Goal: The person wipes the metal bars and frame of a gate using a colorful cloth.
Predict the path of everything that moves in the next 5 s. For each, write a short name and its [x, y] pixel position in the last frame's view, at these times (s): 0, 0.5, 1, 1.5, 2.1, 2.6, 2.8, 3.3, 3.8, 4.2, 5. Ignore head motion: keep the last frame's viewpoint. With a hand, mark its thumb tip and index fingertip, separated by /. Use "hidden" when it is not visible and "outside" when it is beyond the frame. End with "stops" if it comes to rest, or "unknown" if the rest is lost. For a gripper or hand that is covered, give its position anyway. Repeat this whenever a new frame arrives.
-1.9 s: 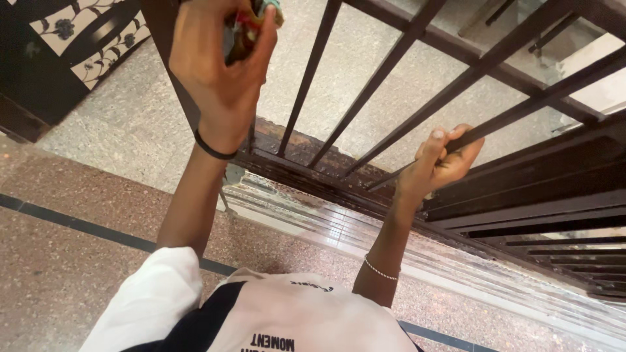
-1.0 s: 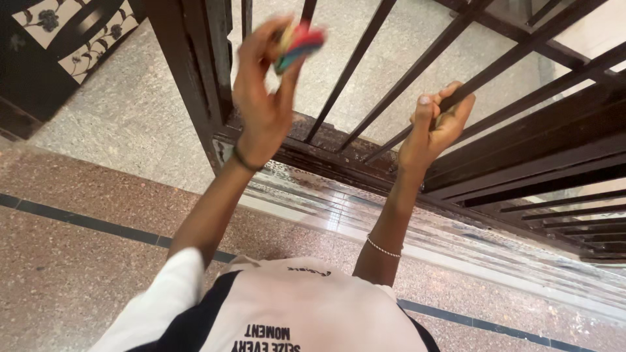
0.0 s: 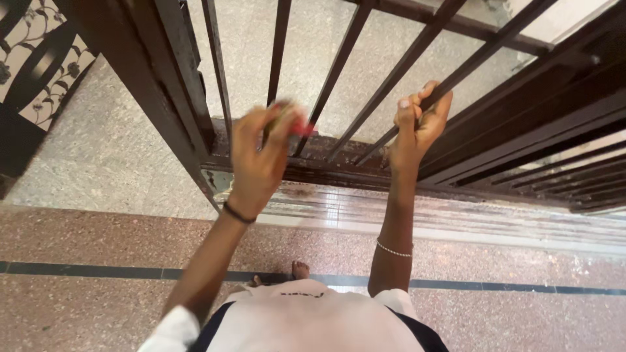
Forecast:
colorful cloth: [291, 120] [346, 110] [403, 108] [388, 131] [458, 73] [363, 156] [400, 132] [390, 151] [331, 158] [253, 159] [325, 162]
left hand: [284, 124]/[292, 106] [345, 118]/[354, 109] [395, 114]/[404, 100] [382, 129]/[391, 121] [433, 77]/[445, 69] [358, 154]/[369, 146] [390, 131]/[402, 120] [385, 141]/[396, 134] [327, 164]/[334, 158] [244, 163]/[252, 155] [317, 167]/[333, 160]
right hand: [405, 99]/[421, 94] [420, 99]/[438, 92] [423, 90]/[439, 73] [460, 106]/[433, 76] [404, 155]/[404, 118] [398, 170]/[396, 158] [392, 169]/[390, 157] [376, 177]/[375, 167] [367, 184]/[376, 164] [370, 195]/[384, 166] [375, 193]/[385, 163]

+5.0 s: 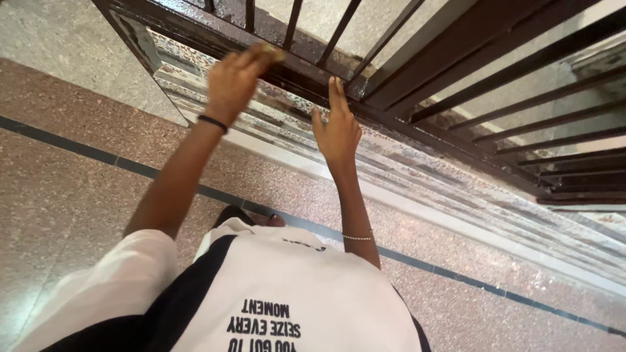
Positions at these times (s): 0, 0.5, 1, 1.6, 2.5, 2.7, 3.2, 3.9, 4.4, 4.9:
colorful cloth: [269, 54] [205, 26] [169, 6] [191, 31] [225, 59] [290, 86] [322, 97] [330, 89] [386, 118] [456, 98]
left hand: [260, 59]/[278, 53] [204, 25]/[200, 10] [172, 10]/outside [196, 37]/[185, 18] [226, 48]/[212, 29] [292, 83]/[283, 70] [315, 110]/[320, 96] [280, 137]/[288, 129] [282, 128]/[281, 122] [386, 101]/[392, 95]
right hand: [316, 109]/[336, 76] [315, 112]/[345, 87] [306, 115]/[347, 91] [308, 118]/[348, 96] [315, 140]/[344, 102] [298, 144]/[336, 104] [294, 142]/[316, 113] [321, 108]/[324, 88] [394, 118]/[397, 117] [456, 103]/[466, 98]

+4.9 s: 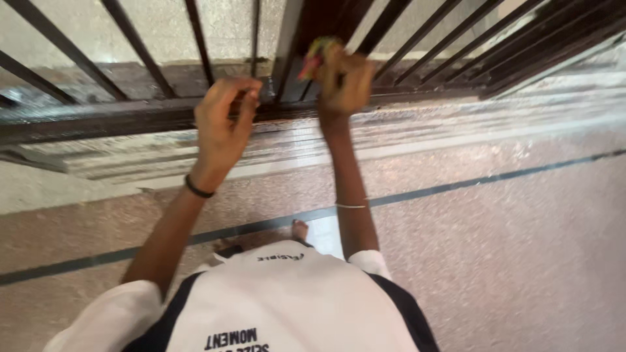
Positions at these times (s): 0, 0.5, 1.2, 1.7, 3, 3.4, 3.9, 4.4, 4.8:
colorful cloth: [319, 57] [262, 85] [216, 77] outside [276, 23] [287, 34] [306, 36] outside [357, 54]
left hand: [254, 92]/[256, 84] [264, 91]/[263, 81] [233, 92]/[229, 87] [278, 50]/[281, 29] [281, 20]/[260, 20] [293, 36]/[276, 16] [318, 41]/[305, 28] [364, 14]/outside [363, 60]/[354, 54]
right hand: [321, 60]/[326, 52] [274, 105]/[271, 95] [280, 85]/[279, 77] [311, 71]/[309, 63] [348, 51]/[347, 44] [366, 11]/outside [387, 37]/[345, 21] [412, 50]/[360, 19] [443, 70]/[401, 51]

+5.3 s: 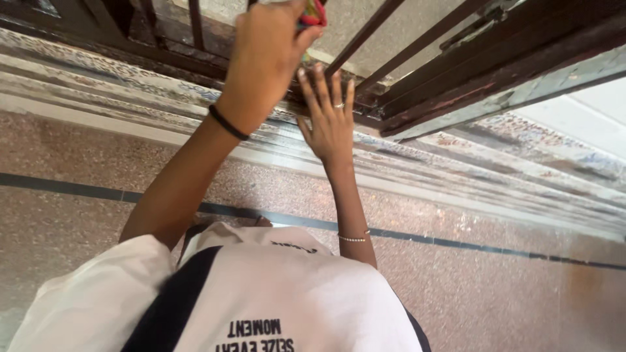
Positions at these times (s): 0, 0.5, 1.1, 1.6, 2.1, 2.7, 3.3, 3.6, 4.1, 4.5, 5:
colorful cloth: [310, 14] [255, 59] [277, 67] [344, 49] [319, 74] [254, 87] [276, 90] [245, 83] [182, 68] [301, 94] [239, 82]
left hand: [322, 25]/[308, 10] [263, 58]/[248, 56] [281, 68]/[275, 68] [325, 67]/[322, 49] [316, 88]/[310, 68] [244, 94]/[259, 90] [284, 104]/[277, 82] [321, 114]/[333, 93] [181, 83]/[181, 64] [296, 106]/[300, 90] [243, 97]/[240, 74]
right hand: [294, 116]/[305, 72] [270, 131]/[277, 83] [295, 122]/[302, 107] [299, 122]/[317, 94] [323, 119]/[352, 92] [312, 125]/[356, 99] [319, 128]/[358, 101] [321, 129]/[358, 100] [318, 134]/[353, 101] [313, 130]/[345, 96] [309, 132]/[347, 96]

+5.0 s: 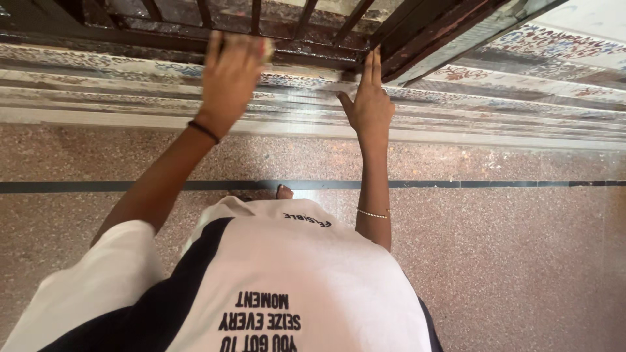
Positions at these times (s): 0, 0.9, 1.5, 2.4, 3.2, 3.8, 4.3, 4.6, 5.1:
colorful cloth: [262, 49] [313, 39] [303, 50] [237, 28] outside outside [271, 5] [217, 22] [269, 54]
left hand: [267, 65]/[262, 40] [245, 72]/[229, 29] [228, 66]/[219, 30] [180, 60]/[174, 35] outside outside [265, 15]/[256, 8] [214, 32]/[213, 21] [261, 54]/[270, 44]
right hand: [338, 95]/[376, 50] [318, 45]/[327, 16] [310, 53]/[320, 29] [248, 27]/outside [271, 19]/outside [299, 9]/outside [279, 52]/outside [269, 90]/[285, 38] [287, 85]/[312, 47]

